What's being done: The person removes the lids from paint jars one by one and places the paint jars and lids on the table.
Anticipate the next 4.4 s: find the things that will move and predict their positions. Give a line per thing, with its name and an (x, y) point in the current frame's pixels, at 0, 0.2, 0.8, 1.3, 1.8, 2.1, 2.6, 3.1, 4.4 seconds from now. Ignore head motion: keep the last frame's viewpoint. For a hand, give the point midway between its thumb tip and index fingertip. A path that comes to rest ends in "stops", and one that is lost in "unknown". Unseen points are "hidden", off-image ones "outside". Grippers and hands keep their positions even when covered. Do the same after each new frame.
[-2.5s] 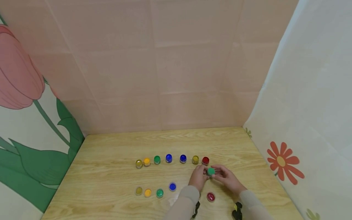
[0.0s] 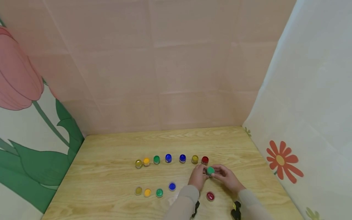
green paint jar: (210, 174) (210, 174) (210, 175) (210, 175) (210, 174) (210, 174) (210, 174) (210, 173) (214, 166)
green jar lid: (211, 170) (210, 170) (210, 170) (211, 170) (210, 170) (211, 170) (211, 169) (214, 168) (221, 196)
right hand: (221, 171) (221, 170) (221, 171) (221, 170) (221, 171) (221, 170) (222, 168) (225, 166) (227, 197)

